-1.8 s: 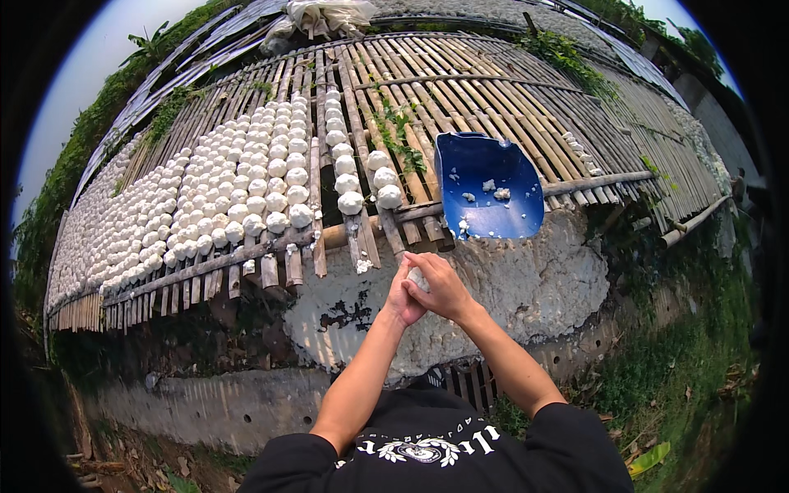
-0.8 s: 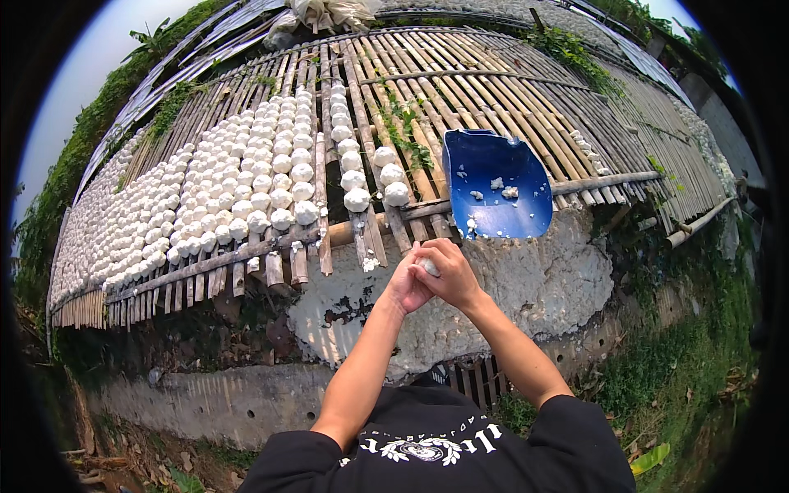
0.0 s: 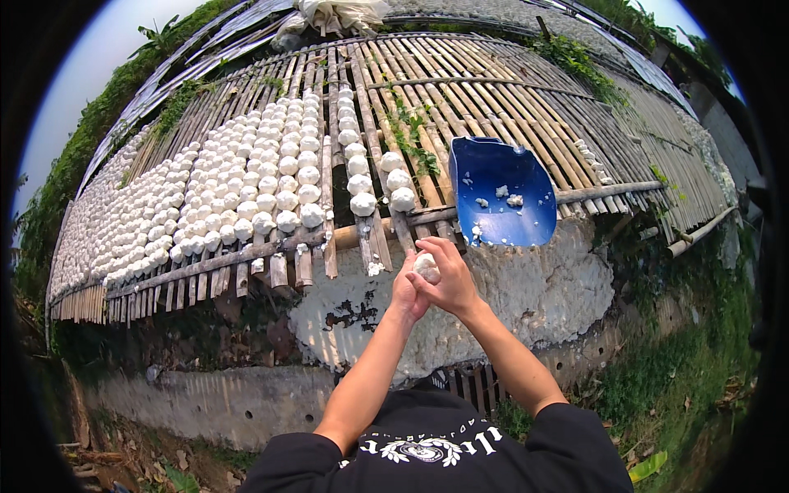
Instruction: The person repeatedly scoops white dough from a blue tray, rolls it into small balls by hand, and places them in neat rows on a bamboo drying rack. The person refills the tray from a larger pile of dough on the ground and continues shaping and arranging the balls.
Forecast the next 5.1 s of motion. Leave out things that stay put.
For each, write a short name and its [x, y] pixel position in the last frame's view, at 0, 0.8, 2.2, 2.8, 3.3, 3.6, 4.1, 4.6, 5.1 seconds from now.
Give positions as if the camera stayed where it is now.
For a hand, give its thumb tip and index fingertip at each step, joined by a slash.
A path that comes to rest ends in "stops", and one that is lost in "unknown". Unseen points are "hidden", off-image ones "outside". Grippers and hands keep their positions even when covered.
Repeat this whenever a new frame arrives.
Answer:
blue plastic tray: [503, 194] [503, 194] [503, 194] [506, 197] [529, 344] [430, 421] [351, 388] [372, 378] [335, 358]
white dough ball: [427, 267] [419, 281] [385, 146] [385, 146] [385, 146] [385, 146] [385, 146] hidden hidden
left hand: [404, 249]/[433, 247] [390, 249]/[429, 255] [373, 249]/[346, 234] [374, 244]/[347, 231] [385, 236]/[358, 221] [362, 355]/[367, 331] [311, 392]/[318, 381] [341, 368]/[342, 362] [314, 340]/[319, 335]
right hand: [416, 269]/[419, 250] [409, 292]/[397, 265] [391, 124]/[395, 109] [525, 162]/[520, 149] [561, 382]/[568, 379] [423, 462]/[433, 463] [348, 424]/[356, 438] [387, 406]/[398, 401] [331, 387]/[344, 387]

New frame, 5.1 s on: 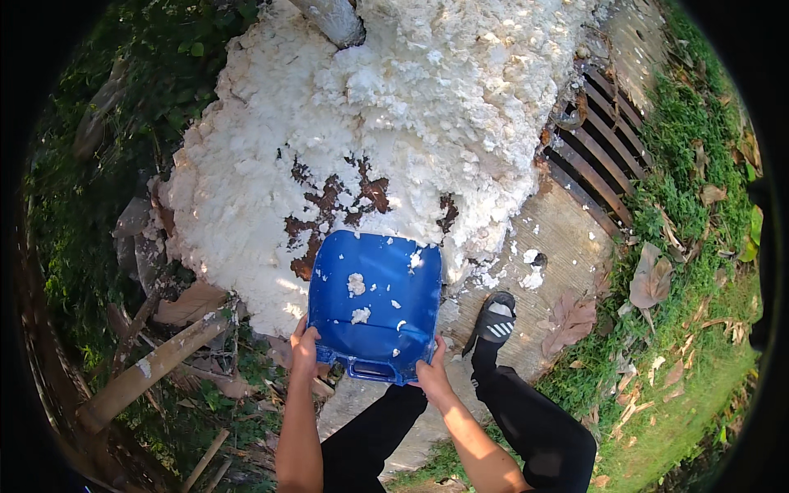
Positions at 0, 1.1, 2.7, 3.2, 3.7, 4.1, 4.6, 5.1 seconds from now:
blue plastic tray: [375, 304] [403, 232] [404, 209] [410, 203] [405, 205] [409, 196] stops
heap of crumbly white dough: hidden hidden [383, 187] [402, 189] [395, 194] [400, 185] [395, 183] [404, 183]
left hand: [315, 333]/[315, 313] [354, 264]/[363, 253] [351, 230]/[348, 214] [353, 229]/[349, 212] [352, 228]/[348, 212] [352, 223]/[349, 211] stops
right hand: [416, 364]/[431, 337] [453, 280]/[467, 254] [368, 179]/[363, 162] [410, 76]/[411, 52] [379, 153]/[387, 136] [438, 103]/[440, 75] [411, 155]/[418, 124] [422, 123]/[437, 89]

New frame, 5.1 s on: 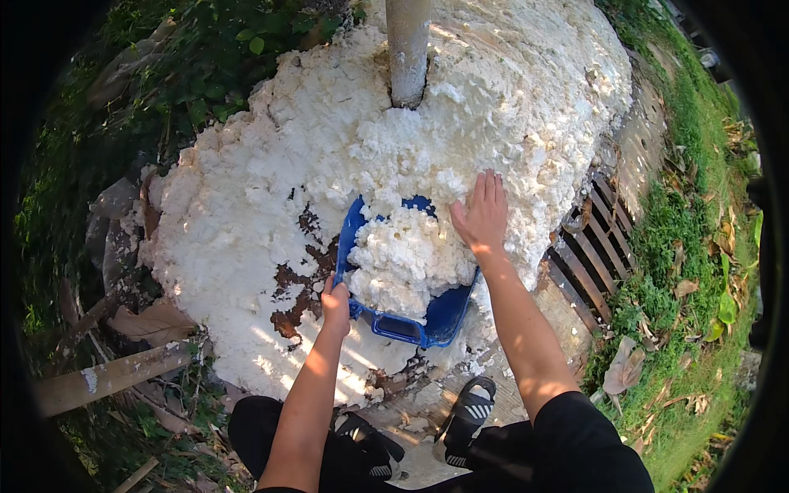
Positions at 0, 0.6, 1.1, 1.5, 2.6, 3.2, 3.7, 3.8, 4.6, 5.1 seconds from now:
left hand: [344, 285]/[343, 273] [343, 287]/[344, 276] [345, 288]/[345, 276] [344, 288]/[343, 274] [340, 288]/[341, 275] [342, 286]/[340, 272] [345, 285]/[343, 270] [345, 284]/[343, 270] [345, 291]/[342, 275] [407, 273]/[407, 241]
right hand: [448, 204]/[470, 175] [369, 201]/[375, 180] [368, 254]/[387, 216] [402, 237]/[428, 209] [457, 214]/[478, 193] [440, 229]/[445, 209] [406, 268]/[429, 263] [385, 234]/[406, 222] [397, 253]/[410, 230] [425, 233]/[430, 214]

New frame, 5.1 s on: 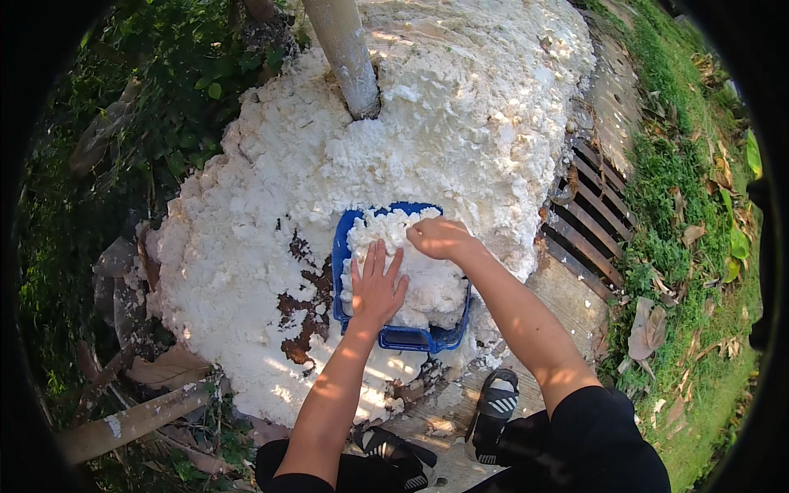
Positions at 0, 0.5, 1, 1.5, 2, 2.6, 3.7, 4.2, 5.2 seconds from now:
blue plastic tray: [403, 277] [403, 277] [403, 277] [403, 277] [401, 277] [402, 276] [387, 295] [404, 450] hidden
heap of crumbly white dough: [407, 271] [403, 271] [403, 271] [405, 270] [405, 267] [399, 265] [386, 285] [398, 424] hidden
left hand: [403, 279]/[396, 248] [362, 277]/[334, 251] [355, 284]/[327, 255] [353, 283]/[326, 256] [350, 282]/[324, 256] [344, 274]/[329, 255] [323, 312]/[320, 281] outside/[269, 473] unknown
right hand: [413, 237]/[416, 217] [371, 194]/[373, 160] [356, 190]/[343, 163] [359, 219]/[359, 194] [389, 233]/[389, 215] [404, 275]/[430, 240] [409, 344]/[414, 342] outside/[482, 489] unknown

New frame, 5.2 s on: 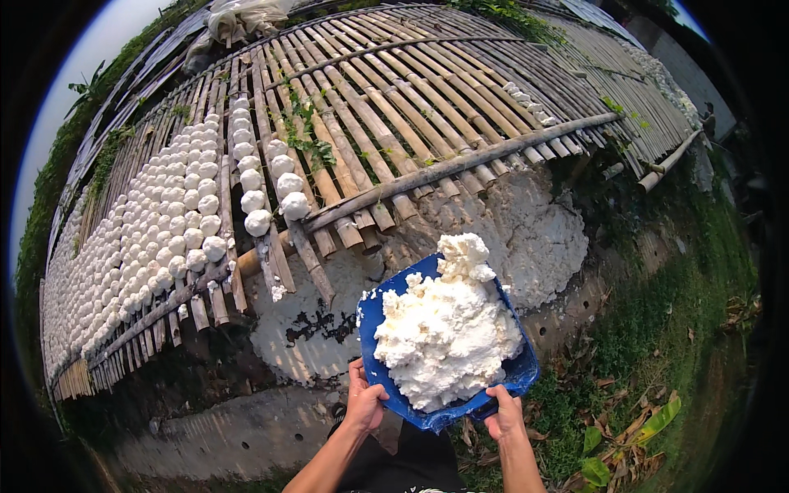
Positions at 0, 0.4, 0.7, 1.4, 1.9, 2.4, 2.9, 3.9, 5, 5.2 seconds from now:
blue plastic tray: [445, 344] [455, 234] [428, 183] [420, 145] [430, 136] [426, 118] stops
white dough ball: hidden hidden hidden hidden hidden hidden hidden hidden [383, 250] [375, 268]
heap of crumbly white dough: [446, 335] [452, 224] [424, 176] [417, 138] [431, 136] [424, 120] stops
left hand: [386, 390]/[370, 357] [406, 284]/[382, 254] [393, 227]/[368, 209] [355, 185]/[351, 194] [353, 203]/[344, 206] [353, 203]/[346, 208] [356, 203]/[349, 208] [360, 199]/[353, 199] [356, 248]/[371, 232] [343, 259]/[372, 244]
right hand: [487, 389]/[492, 382] [508, 255]/[509, 260] [477, 178]/[478, 188] [464, 114]/[475, 116] [454, 93]/[456, 77] [359, 137]/[346, 117] [407, 129]/[398, 124] [418, 161]/[418, 147] [367, 243]/[378, 233] [360, 268]/[364, 254]

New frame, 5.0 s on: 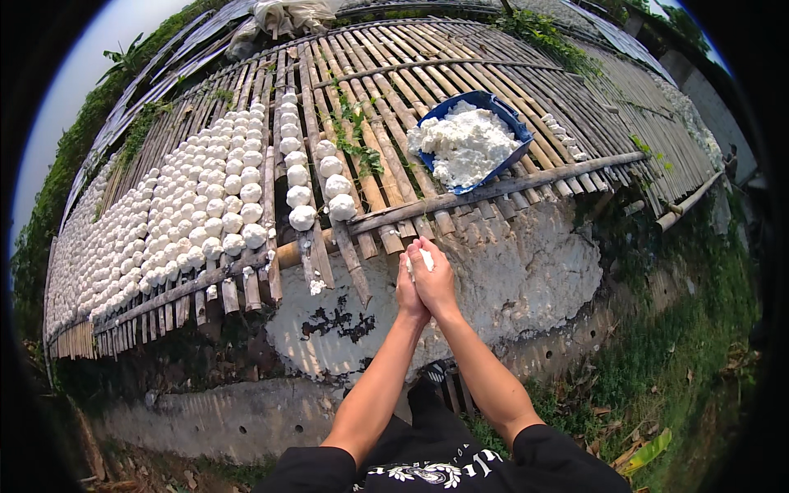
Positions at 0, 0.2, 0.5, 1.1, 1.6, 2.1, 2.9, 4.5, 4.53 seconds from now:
white dough ball: [423, 260] [416, 276] [407, 287] [405, 274] [403, 265] [403, 268] [397, 270] [389, 209] [388, 204]
left hand: [398, 255]/[412, 242] [386, 263]/[413, 253] [383, 270]/[409, 268] [387, 253]/[413, 252] [381, 245]/[406, 242] [383, 243]/[418, 244] [380, 248]/[408, 244] [290, 245]/[291, 235] [290, 244]/[292, 233]
right hand: [412, 252]/[421, 244] [405, 274]/[409, 262] [391, 285]/[397, 264] [391, 274]/[397, 252] [390, 262]/[394, 248] [386, 271]/[387, 250] [386, 273]/[387, 253] [382, 201]/[386, 197] [379, 199]/[384, 192]

